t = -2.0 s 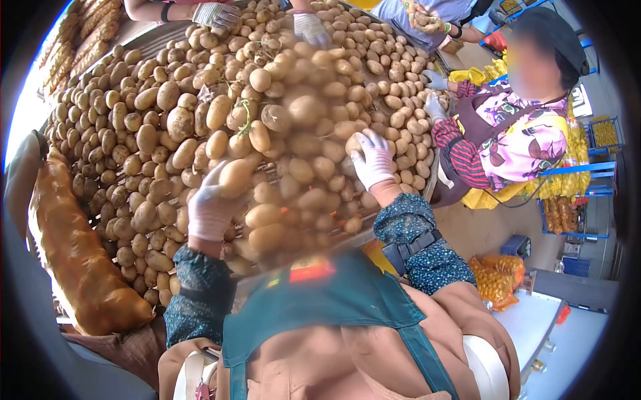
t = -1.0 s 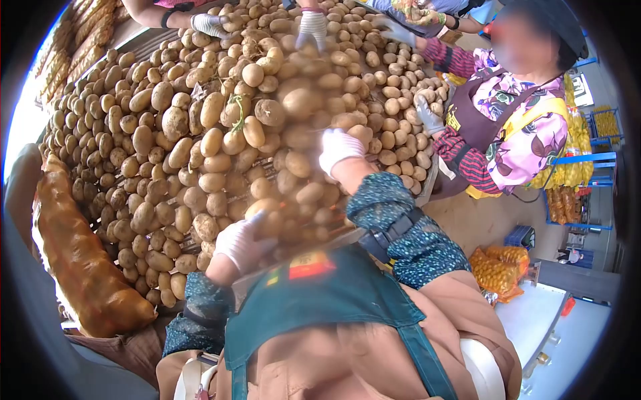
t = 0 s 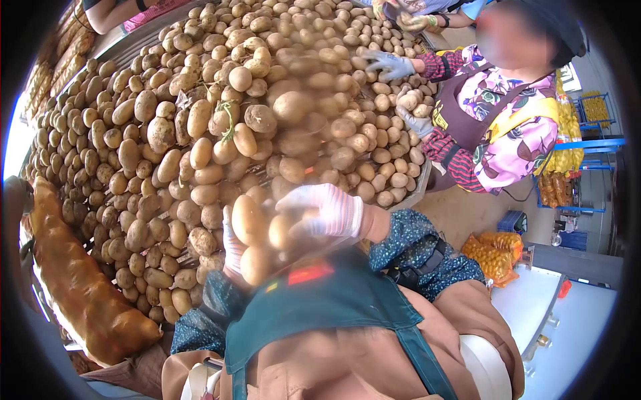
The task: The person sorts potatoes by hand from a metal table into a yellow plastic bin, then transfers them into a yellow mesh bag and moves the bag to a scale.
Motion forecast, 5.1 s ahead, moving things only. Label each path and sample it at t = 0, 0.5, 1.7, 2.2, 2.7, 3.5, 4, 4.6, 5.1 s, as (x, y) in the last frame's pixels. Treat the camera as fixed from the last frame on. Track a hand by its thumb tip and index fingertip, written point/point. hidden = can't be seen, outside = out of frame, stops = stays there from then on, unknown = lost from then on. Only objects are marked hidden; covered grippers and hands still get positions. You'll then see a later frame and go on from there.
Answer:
handful of potatoes: (257, 238) (266, 245) (443, 268) (446, 278) hidden hidden hidden hidden hidden
round potato: (282, 231) (285, 241) (439, 267) hidden hidden hidden hidden hidden hidden
pair of potatoes: hidden hidden (449, 289) (435, 286) hidden hidden hidden hidden hidden
left hand: (229, 206)/(265, 202) (236, 210)/(280, 210) (440, 232)/(443, 248) (457, 253)/(451, 262) (429, 242)/(431, 229) (373, 139)/(368, 111) (399, 197)/(404, 169) (402, 92)/(405, 98) (331, 87)/(323, 81)
right hand: (294, 230)/(286, 205) (313, 147)/(300, 126) (459, 289)/(446, 276) (448, 283)/(440, 276) (436, 281)/(439, 276) (419, 281)/(426, 273) (412, 197)/(400, 185) (413, 210)/(401, 204) (409, 221)/(410, 209)

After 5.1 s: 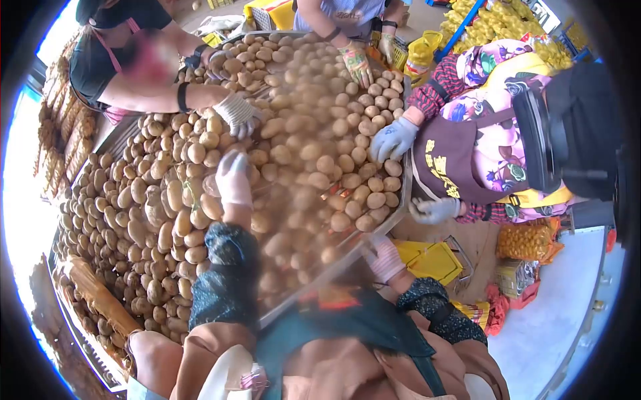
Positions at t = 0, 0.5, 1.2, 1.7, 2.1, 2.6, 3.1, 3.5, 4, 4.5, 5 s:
handful of potatoes: hidden hidden hidden hidden hidden hidden hidden hidden hidden (232, 201) (274, 230)
oblong potato: hidden hidden hidden hidden hidden hidden hidden hidden (272, 150) (281, 161) (293, 223)
round blemished potato: hidden hidden hidden hidden hidden hidden hidden hidden (290, 164) (301, 185) (330, 219)
left hand: (244, 154)/(242, 147) (294, 163)/(293, 139) (264, 152)/(261, 142) (293, 158)/(285, 143) (291, 182)/(286, 170) (259, 191)/(253, 167) (257, 191)/(250, 175) (253, 190)/(244, 171) (259, 187)/(247, 173) (212, 185)/(239, 177) (239, 207)/(285, 199)
right hand: (363, 248)/(364, 235) (359, 223)/(361, 205) (358, 222)/(359, 204) (361, 221)/(360, 205) (360, 222)/(359, 205) (348, 217)/(348, 198) (294, 166)/(287, 153) (257, 161)/(260, 147) (271, 154)/(271, 150) (290, 158)/(280, 165) (319, 191)/(302, 195)

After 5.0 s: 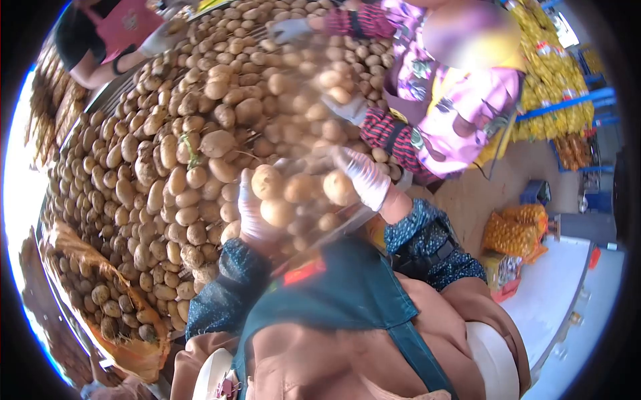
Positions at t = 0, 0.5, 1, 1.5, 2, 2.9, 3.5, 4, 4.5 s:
handful of potatoes: (279, 194) (376, 214) (450, 247) hidden hidden hidden hidden hidden hidden
oblong potato: (301, 188) (388, 219) hidden hidden hidden hidden hidden hidden hidden
round blemished potato: (340, 187) (402, 246) (416, 289) (366, 218) (262, 146) (282, 35) (389, 14) hidden hidden
left hand: (243, 167)/(294, 161) (370, 181)/(393, 198) (446, 243)/(444, 244) (287, 198)/(278, 175) (239, 207)/(219, 189) (234, 203)/(215, 185) (235, 207)/(214, 188) unknown
right hand: (333, 157)/(311, 159) (405, 245)/(398, 232) (414, 288)/(413, 280) (364, 228)/(355, 207) (258, 141)/(254, 140) (280, 25)/(282, 31) (392, 14)/(386, 22) (332, 121)/(330, 117) (346, 173)/(342, 165)

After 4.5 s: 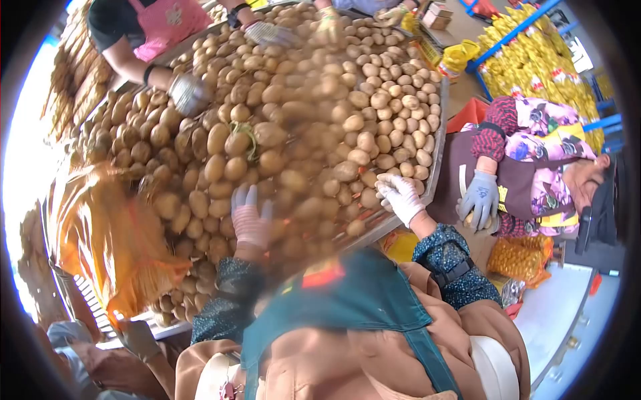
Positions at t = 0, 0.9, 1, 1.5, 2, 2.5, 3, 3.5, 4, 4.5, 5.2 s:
large round potato: hidden hidden hidden hidden (301, 108) (233, 118) (313, 170) (363, 237) (354, 247) (344, 257) (414, 254)
pair of large potatoes: hidden hidden hidden hidden hidden hidden hidden hidden (245, 280) (304, 321) (338, 352)
left hand: (268, 203)/(254, 188) (237, 139)/(234, 114) (244, 129)/(247, 106) (222, 148)/(226, 139) (232, 221)/(231, 212) (227, 235)/(225, 223) (253, 251)/(238, 218) (268, 185)/(234, 160) (212, 262)/(244, 243) (278, 304)/(313, 291) (323, 344)/(351, 330)
right hand: (379, 187)/(376, 179) (276, 158)/(280, 134) (294, 157)/(299, 135) (304, 110)/(294, 90) (283, 85)/(292, 92) (233, 126)/(234, 110) (322, 154)/(309, 147) (358, 222)/(347, 217) (296, 236)/(288, 219) (349, 273)/(349, 239) (427, 242)/(407, 234)

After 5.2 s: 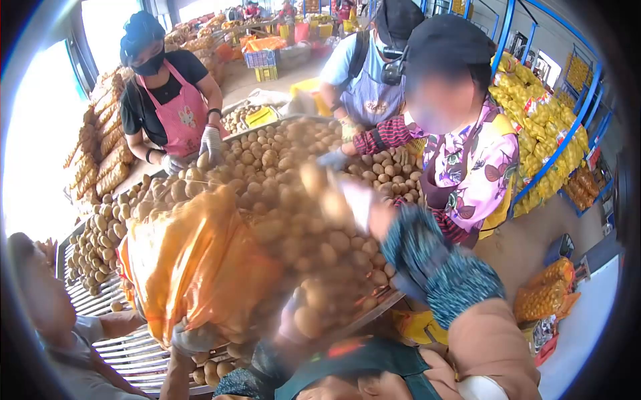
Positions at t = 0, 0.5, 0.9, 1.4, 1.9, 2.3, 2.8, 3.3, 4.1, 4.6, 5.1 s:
large round potato: (335, 203) (329, 239) (379, 270) (445, 286) (474, 346) hidden hidden hidden hidden hidden hidden
pair of large potatoes: (311, 308) (305, 321) (346, 290) (415, 294) (436, 323) (476, 317) hidden hidden hidden hidden hidden
smooth tan potato: hidden hidden hidden hidden hidden hidden hidden hidden (380, 297) (391, 311) (393, 308)
smooth tan potato: hidden hidden hidden hidden hidden hidden hidden hidden (296, 329) (372, 317) (395, 330)
left hand: (295, 291)/(319, 287) (290, 300)/(312, 293) (333, 270)/(358, 267) (412, 274)/(427, 275) (440, 304)/(443, 311) (475, 313)/(473, 315) (359, 329)/(355, 320) (311, 350)/(300, 339) (289, 324)/(290, 321) (365, 311)/(373, 308) (398, 316)/(408, 313)
right hand: (334, 188)/(329, 194) (336, 218)/(324, 220) (378, 283)/(378, 248) (437, 300)/(448, 265) (479, 336)/(474, 335) (470, 345)/(473, 338) (428, 310)/(428, 297) (341, 306)/(326, 291) (385, 280)/(375, 280) (395, 291)/(390, 289) (409, 308)/(404, 300)

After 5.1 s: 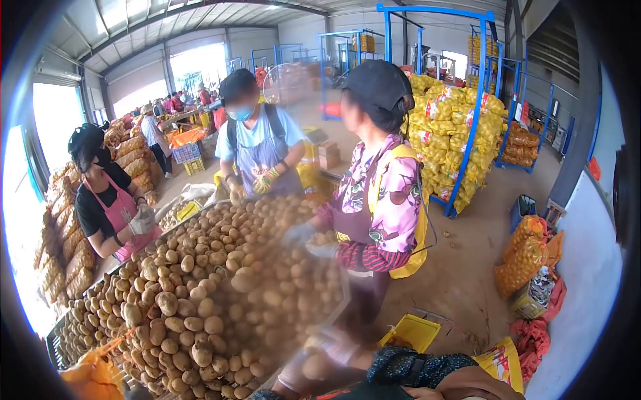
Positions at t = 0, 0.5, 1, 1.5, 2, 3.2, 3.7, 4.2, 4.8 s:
smooth tan potato: (303, 347) (300, 343) (294, 335) (304, 305) (332, 340) (403, 358) hidden hidden hidden
smooth tan potato: (314, 366) (297, 366) (289, 358) (295, 330) (315, 321) (400, 339) hidden hidden hidden
rough brown potato: hidden hidden hidden hidden hidden hidden hidden (185, 345) (184, 360)
left hand: (311, 353)/(324, 348) (296, 350)/(305, 339) (286, 339)/(294, 329) (284, 314)/(298, 312) (309, 328)/(307, 315) (343, 358)/(340, 346) (259, 357)/(250, 348) (193, 349)/(178, 341) (179, 365)/(185, 352)
right hand: (315, 344)/(308, 338) (315, 339)/(310, 334) (311, 328)/(308, 325) (318, 305)/(309, 301) (323, 324)/(314, 320) (402, 345)/(397, 343) (386, 319)/(386, 318) (266, 338)/(263, 332) (239, 340)/(228, 326)

